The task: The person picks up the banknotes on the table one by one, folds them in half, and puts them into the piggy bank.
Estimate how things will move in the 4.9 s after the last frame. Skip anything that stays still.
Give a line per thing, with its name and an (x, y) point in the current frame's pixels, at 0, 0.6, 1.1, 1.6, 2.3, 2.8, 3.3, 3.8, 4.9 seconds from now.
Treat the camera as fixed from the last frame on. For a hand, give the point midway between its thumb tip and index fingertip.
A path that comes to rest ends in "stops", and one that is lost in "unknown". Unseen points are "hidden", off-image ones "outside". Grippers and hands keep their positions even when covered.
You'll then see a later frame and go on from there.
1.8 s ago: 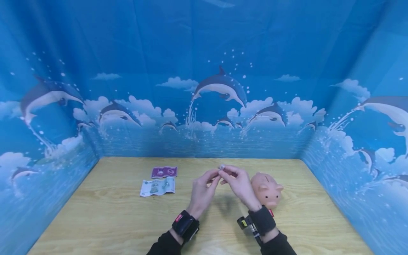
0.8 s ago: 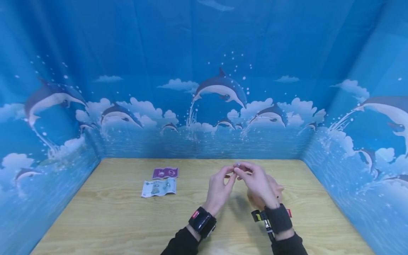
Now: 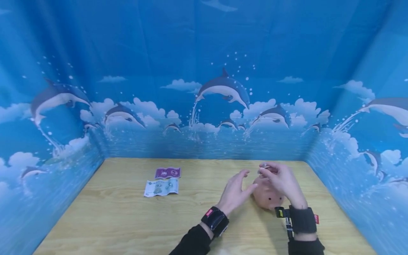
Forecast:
small folded purple-gray banknote: (265, 166) (280, 169) (277, 173) (276, 173) (273, 174) (271, 175) (269, 176) hidden hidden
left hand: (252, 177) (264, 179) (271, 186) stops
right hand: (259, 168) (274, 170) (272, 177) (271, 176) (268, 176) (270, 175) (269, 175) (269, 178) (269, 178)

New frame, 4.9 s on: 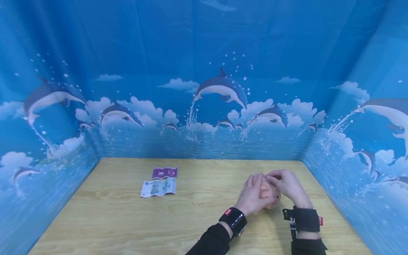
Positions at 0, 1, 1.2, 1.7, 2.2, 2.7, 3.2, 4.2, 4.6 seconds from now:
left hand: (268, 185) (269, 186) (269, 186) (262, 184) (250, 183) (232, 187) (217, 186) (174, 179) (157, 182)
right hand: (266, 178) (266, 180) (267, 178) (265, 173) (257, 169) (254, 166) (237, 176) (217, 183) (216, 184)

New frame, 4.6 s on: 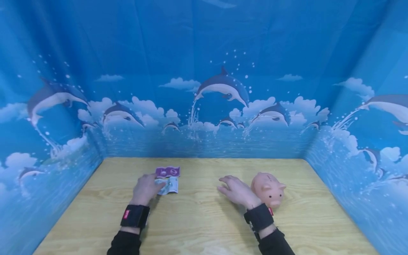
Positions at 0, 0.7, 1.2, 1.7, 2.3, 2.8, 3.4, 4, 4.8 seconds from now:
pale blue-green banknote: (166, 186) (165, 185) (164, 185) (166, 181) (179, 171) (192, 166) (203, 170) (208, 172) (212, 175)
left hand: (159, 181) (153, 187) (151, 184) (158, 180) (171, 169) (186, 166) (195, 171) (197, 171) (209, 170)
right hand: (218, 183) (216, 186) (216, 187) (216, 189) (215, 184) (214, 177) (217, 168) (216, 173) (213, 172)

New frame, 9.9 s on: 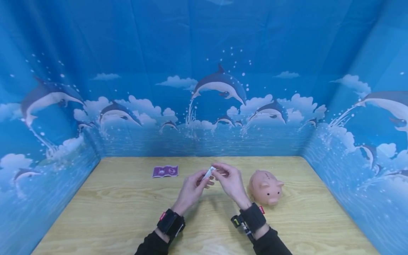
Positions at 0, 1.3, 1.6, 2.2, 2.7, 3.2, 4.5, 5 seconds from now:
pale blue-green banknote: (209, 173) (215, 168) (217, 167) (228, 164) (240, 163) (251, 162) (274, 168) (273, 168)
left hand: (211, 176) (211, 177) (214, 175) (224, 173) (236, 171) (246, 170) (266, 181) (269, 182)
right hand: (211, 168) (211, 170) (211, 169) (221, 168) (234, 166) (246, 164) (271, 170) (270, 170)

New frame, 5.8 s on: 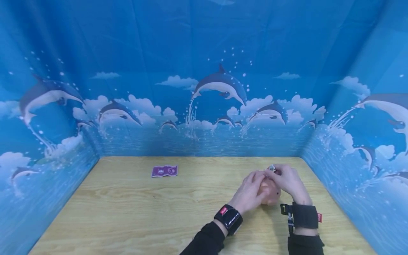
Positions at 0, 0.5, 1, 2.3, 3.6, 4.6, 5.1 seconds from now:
left hand: (267, 182) (267, 183) (267, 183) (267, 183) (267, 183) (253, 180) (244, 179)
right hand: (266, 173) (266, 170) (265, 170) (264, 175) (266, 171) (264, 169) (253, 166)

